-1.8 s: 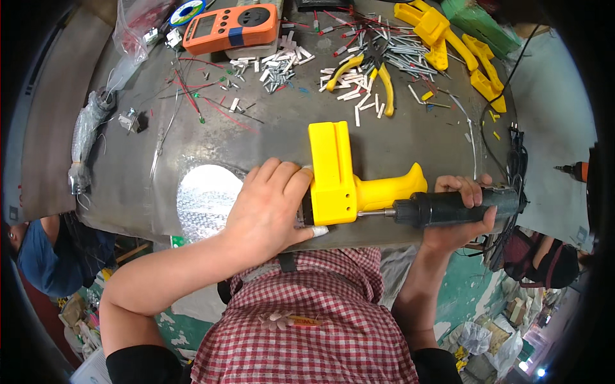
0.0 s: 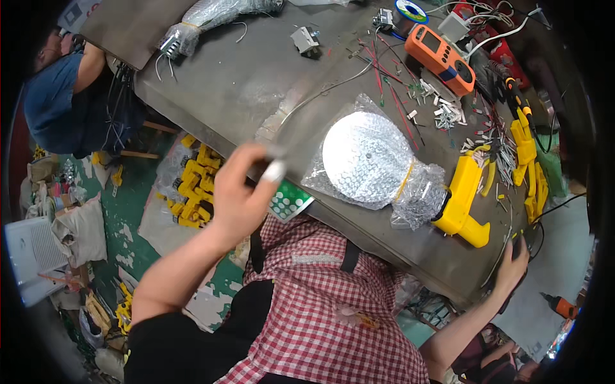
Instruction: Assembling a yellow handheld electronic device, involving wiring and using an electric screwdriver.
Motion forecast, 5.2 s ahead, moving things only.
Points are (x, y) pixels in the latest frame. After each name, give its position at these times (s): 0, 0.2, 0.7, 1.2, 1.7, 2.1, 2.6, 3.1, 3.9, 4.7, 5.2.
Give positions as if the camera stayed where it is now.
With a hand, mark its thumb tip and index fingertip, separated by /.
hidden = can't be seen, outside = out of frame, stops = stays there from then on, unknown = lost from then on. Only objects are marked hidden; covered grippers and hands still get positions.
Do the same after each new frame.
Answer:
yellow handheld device with bubble-wrapped metal disc: (445, 204) (445, 204) (445, 204) (445, 204) (455, 218) (430, 208) (443, 207) (461, 210) (451, 209) (437, 209) (439, 209)
green sticker sheet: (289, 201) (284, 204) (287, 199) (301, 193) stops
small LED with red and black wires: hidden hidden hidden hidden hidden (480, 103) (481, 114) (453, 222) (477, 225) (447, 235) (458, 230)
left hand: (308, 172)/(306, 148) (279, 210)/(276, 198) (289, 216)/(293, 203) (272, 177)/(279, 162) (348, 191)/(383, 172) (339, 216)/(361, 192) (366, 205)/(386, 182) (423, 214)/(437, 205) (426, 224)/(442, 206) (432, 217)/(445, 202) (435, 215)/(448, 201)
right hand: (505, 240)/(514, 235) (338, 221)/(335, 206) (310, 215)/(313, 204) (464, 196)/(470, 193) (457, 238)/(468, 233) (477, 110)/(480, 109) (479, 134)/(482, 125) (448, 241)/(455, 234) (457, 225)/(456, 221) (438, 231)/(443, 224) (446, 231)/(450, 223)

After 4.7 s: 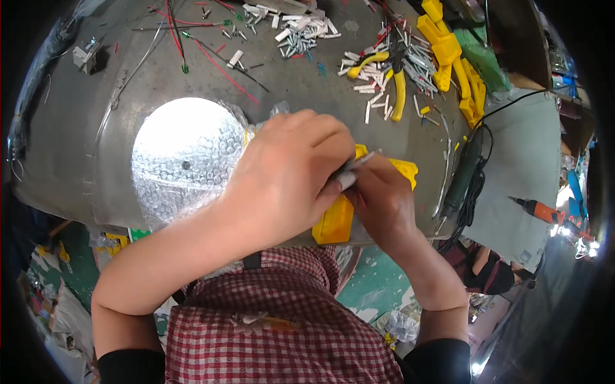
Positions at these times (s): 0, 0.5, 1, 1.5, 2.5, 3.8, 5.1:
yellow handheld device with bubble-wrapped metal disc: (322, 178) (324, 177) (329, 180) (328, 179) (319, 198) (306, 207) (306, 207)
small LED with red and black wires: (357, 194) (370, 187) (384, 178) (396, 185) (314, 278) (342, 190) (339, 183)
left hand: (325, 181)/(336, 158) (329, 178)/(338, 156) (322, 173)/(334, 153) (320, 174)/(335, 151) (306, 252)/(328, 201) (317, 181)/(320, 165) (279, 87)/(282, 101)
right hand: (347, 188)/(350, 178) (358, 185)/(360, 175) (400, 175)/(396, 158) (364, 176)/(372, 167) (375, 253)/(395, 226) (349, 203)/(356, 194) (345, 198)/(346, 196)

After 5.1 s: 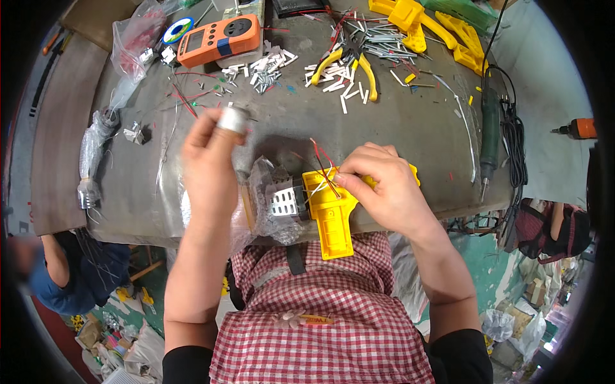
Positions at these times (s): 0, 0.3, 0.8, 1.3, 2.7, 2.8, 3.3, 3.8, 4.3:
small LED with red and black wires: (325, 170) (320, 167) (335, 186) hidden (318, 179) (316, 179) (308, 177) (318, 183) (307, 173)
left hand: (241, 119)/(252, 126) (285, 184)/(284, 152) (306, 193)/(311, 177) (318, 233)/(320, 223) (306, 178)/(299, 172) (301, 180)/(295, 171) (269, 185)/(280, 169) (291, 189)/(286, 172) (296, 175)/(292, 168)
right hand: (339, 182)/(343, 181) (335, 184)/(341, 179) (336, 195)/(343, 185) (341, 199)/(344, 189) (315, 187)/(324, 183) (312, 188)/(322, 184) (310, 195)/(315, 188) (308, 187)/(312, 177) (307, 174)/(310, 169)

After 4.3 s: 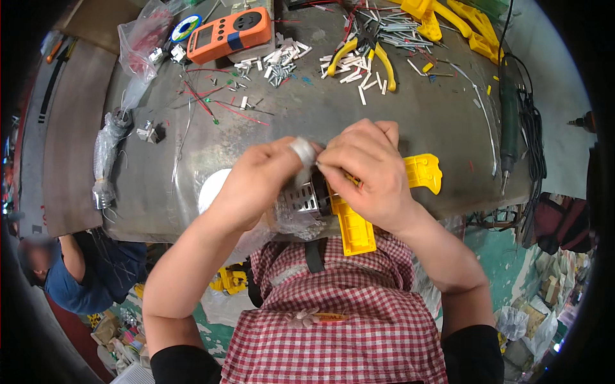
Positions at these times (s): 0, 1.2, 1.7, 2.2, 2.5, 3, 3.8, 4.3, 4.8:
small LED with red and black wires: (325, 167) (339, 174) (335, 169) (342, 166) (346, 171) (346, 172) (346, 174) (343, 168) (335, 184)
short white insulating sleeve: (244, 102) hidden hidden hidden hidden hidden (293, 158) (300, 162) hidden
left hand: (314, 169)/(310, 162) (245, 107)/(233, 91) (228, 118)/(230, 101) (286, 172)/(300, 151) (289, 160)/(295, 145) (269, 163)/(276, 147) (295, 164)/(290, 149) (294, 176)/(287, 157) (301, 186)/(306, 165)
right hand: (325, 168)/(328, 163) (328, 175)/(333, 169) (327, 175)/(333, 167) (330, 171)/(336, 163) (330, 173)/(337, 168) (331, 173)/(338, 167) (326, 177)/(333, 171) (324, 172)/(331, 169) (332, 188)/(335, 177)

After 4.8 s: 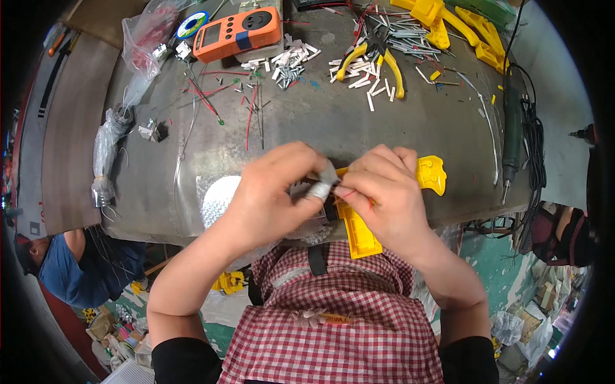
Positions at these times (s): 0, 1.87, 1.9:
small LED with red and black wires: (344, 190) (337, 177) (338, 180)
left hand: (310, 191)/(317, 170) (291, 181)/(292, 160) (292, 183)/(298, 167)

